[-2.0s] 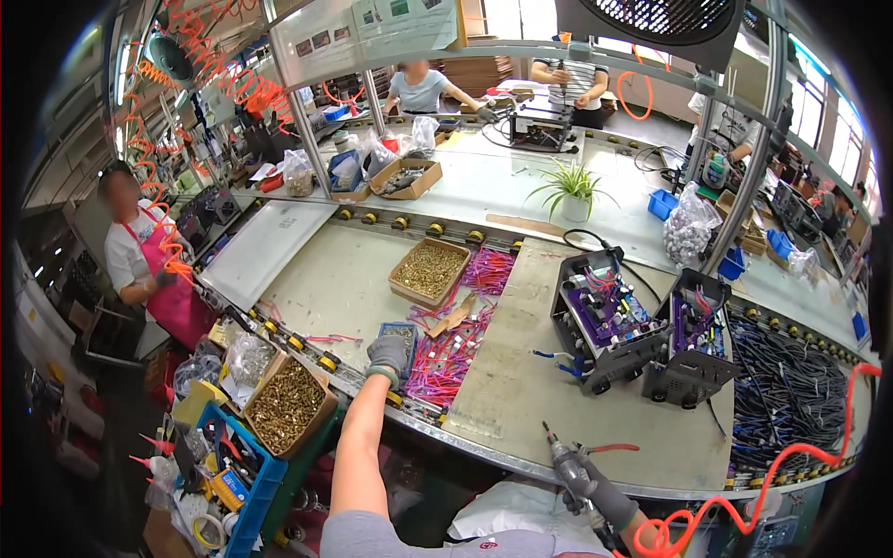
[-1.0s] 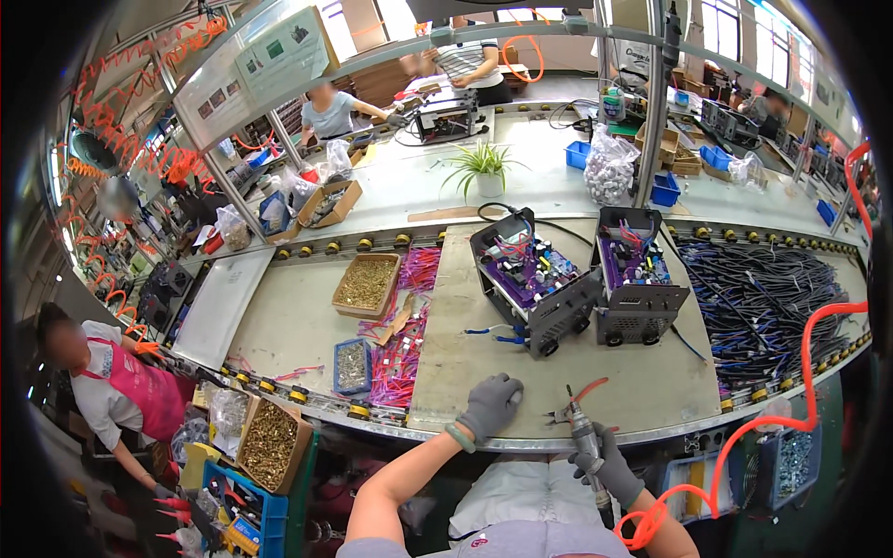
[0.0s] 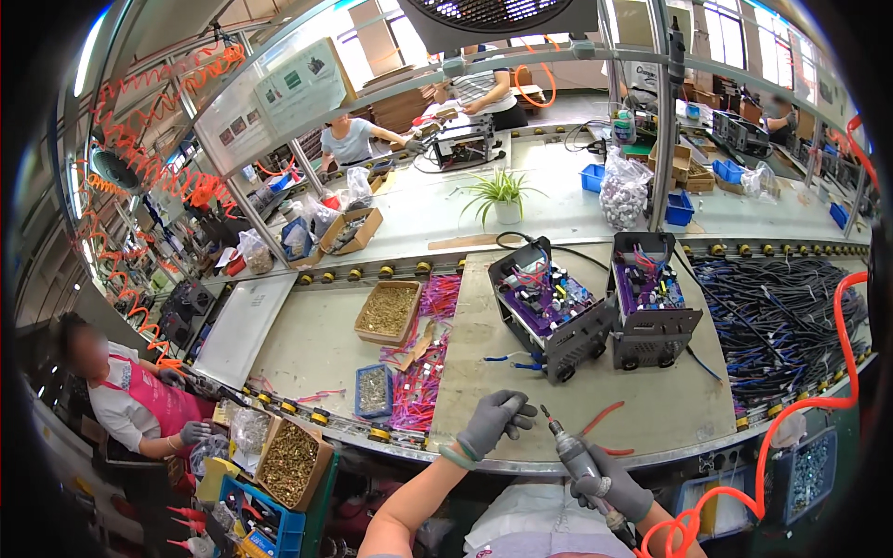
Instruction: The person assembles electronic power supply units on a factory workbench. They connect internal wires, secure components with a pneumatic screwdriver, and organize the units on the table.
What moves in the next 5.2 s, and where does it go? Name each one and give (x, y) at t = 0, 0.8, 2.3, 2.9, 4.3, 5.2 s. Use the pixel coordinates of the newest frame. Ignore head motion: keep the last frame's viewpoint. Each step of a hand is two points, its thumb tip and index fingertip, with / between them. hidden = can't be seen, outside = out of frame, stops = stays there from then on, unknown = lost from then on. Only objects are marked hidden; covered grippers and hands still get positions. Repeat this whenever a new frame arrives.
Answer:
pneumatic screwdriver: (580, 465) (596, 472) (572, 442) (567, 447) (564, 445) (606, 483)
open black power supply unit: (550, 310) (550, 310) (531, 308) (533, 316) stops
left hand: (518, 396)/(527, 397) (539, 394)/(543, 406) (496, 326)/(510, 329) (505, 338)/(519, 347) (503, 338)/(518, 340) (512, 395)/(516, 394)
right hand: (577, 486)/(580, 444) (607, 464)/(573, 462) (567, 445)/(558, 432) (559, 442)/(552, 424) (552, 432)/(546, 419) (593, 488)/(588, 476)

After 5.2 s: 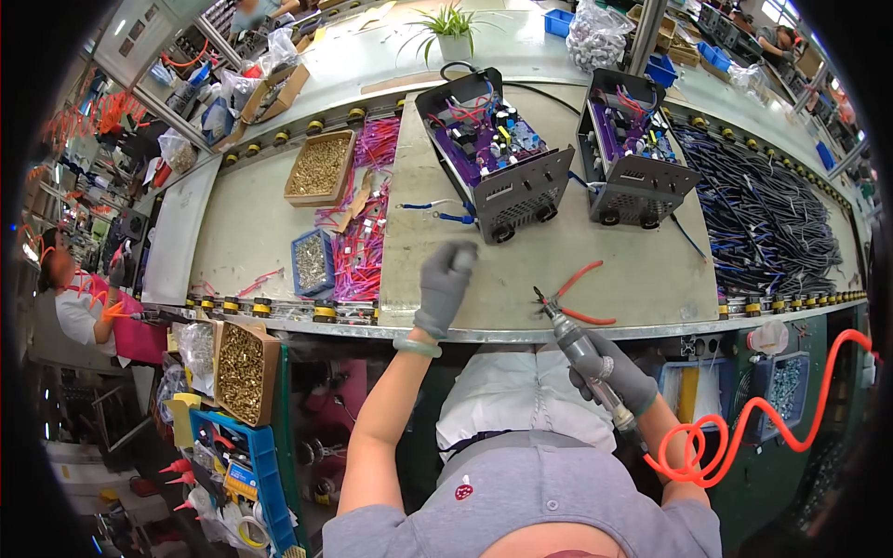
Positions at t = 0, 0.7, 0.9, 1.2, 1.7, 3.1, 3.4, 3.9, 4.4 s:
pneumatic screwdriver: (587, 360) (593, 352) (611, 348) (615, 335) (613, 313) (612, 267) (601, 276) (591, 358) (602, 359)
left hand: (468, 250)/(473, 248) (514, 254)/(516, 252) (542, 239)/(547, 246) (568, 233)/(565, 247) (560, 202)/(545, 225) (573, 161)/(552, 159) (578, 145)/(568, 119) (498, 317)/(495, 306) (503, 284)/(504, 287)
right hand: (574, 366)/(565, 348) (592, 364)/(566, 334) (613, 360)/(580, 325) (597, 358)/(603, 297) (603, 316)/(583, 280) (599, 255)/(586, 244) (589, 276)/(579, 248) (585, 374)/(570, 341) (598, 379)/(580, 344)

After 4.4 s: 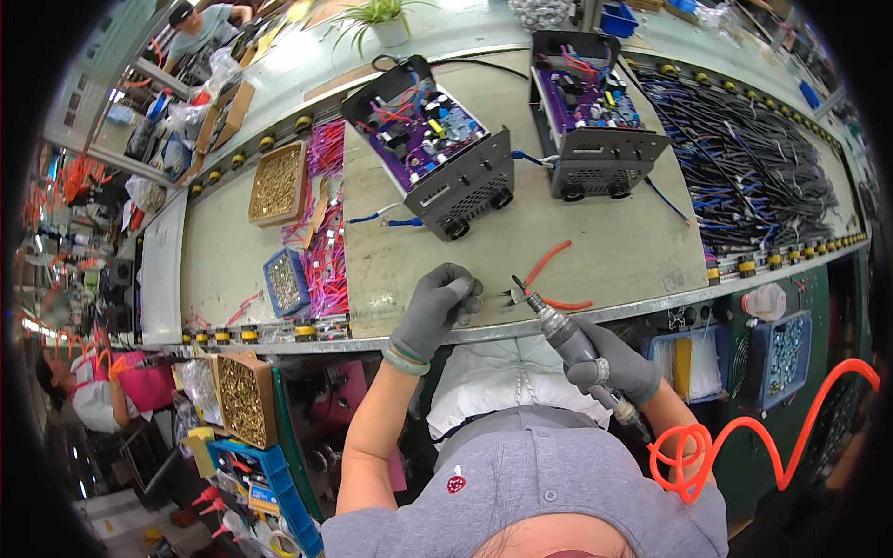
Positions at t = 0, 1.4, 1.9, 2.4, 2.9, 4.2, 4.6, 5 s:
pneumatic screwdriver: (578, 352) (602, 340) (605, 312) (600, 281) (589, 273) (583, 274) (600, 327) (563, 356)
left hand: (467, 282)/(469, 284) (550, 224)/(551, 243) (568, 189)/(568, 213) (548, 122)/(567, 132) (548, 125)/(566, 129) (549, 129)/(568, 129) (530, 198)/(543, 194) (478, 307)/(474, 300)
right hand: (571, 377)/(555, 335) (591, 347)/(576, 315) (591, 320)/(589, 278) (595, 265)/(587, 249) (582, 259)/(578, 244) (581, 243)/(569, 248) (589, 346)/(579, 315) (554, 375)/(542, 334)

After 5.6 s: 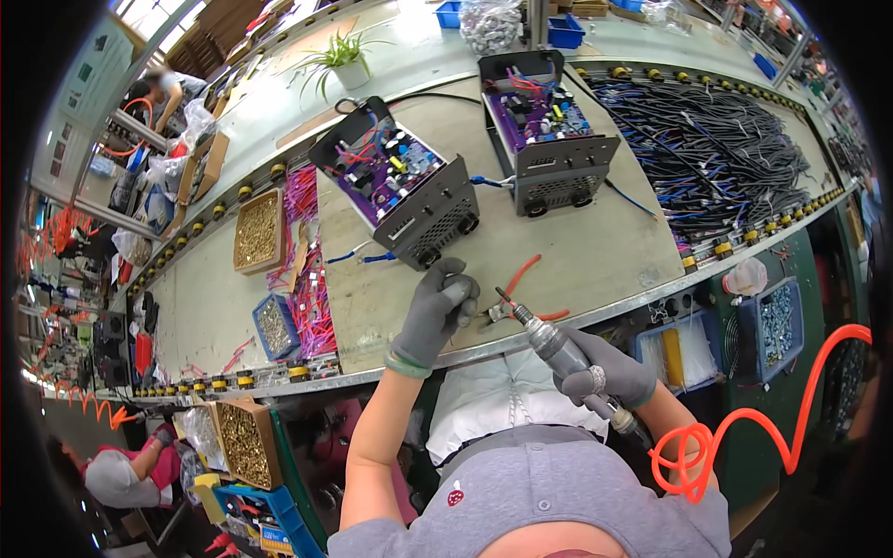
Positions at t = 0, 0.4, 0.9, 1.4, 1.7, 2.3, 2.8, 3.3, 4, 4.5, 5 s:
pneumatic screwdriver: (569, 363) (585, 358) (627, 340) (633, 261) (637, 264) (701, 285) (778, 300) stops
red-handled cutting pliers: (516, 303) (516, 303) (516, 303) (516, 303) (516, 303) (516, 303) (552, 278) (643, 230) hidden hidden (457, 260)
beige work board: (488, 244) (488, 244) (488, 244) (488, 244) (488, 244) (488, 244) (488, 244) (538, 211) (315, 182) (188, 312) (188, 312)
left hand: (463, 283)/(467, 274) (497, 258)/(512, 274) (552, 237)/(554, 256) (617, 140)/(602, 124) (621, 151)/(592, 152) (614, 159)/(617, 132) (541, 270)/(539, 256) (650, 217)/(644, 201) (380, 236)/(376, 233) (377, 210)/(377, 214) (434, 254)/(432, 250)
right hand: (563, 390)/(546, 351) (581, 383)/(556, 345) (633, 338)/(588, 328) (627, 258)/(616, 240) (625, 253)/(617, 240) (712, 272)/(687, 254) (776, 311)/(778, 308) (721, 399)/(720, 394) (653, 378)/(653, 387) (642, 393)/(649, 406) (591, 451)/(611, 425)

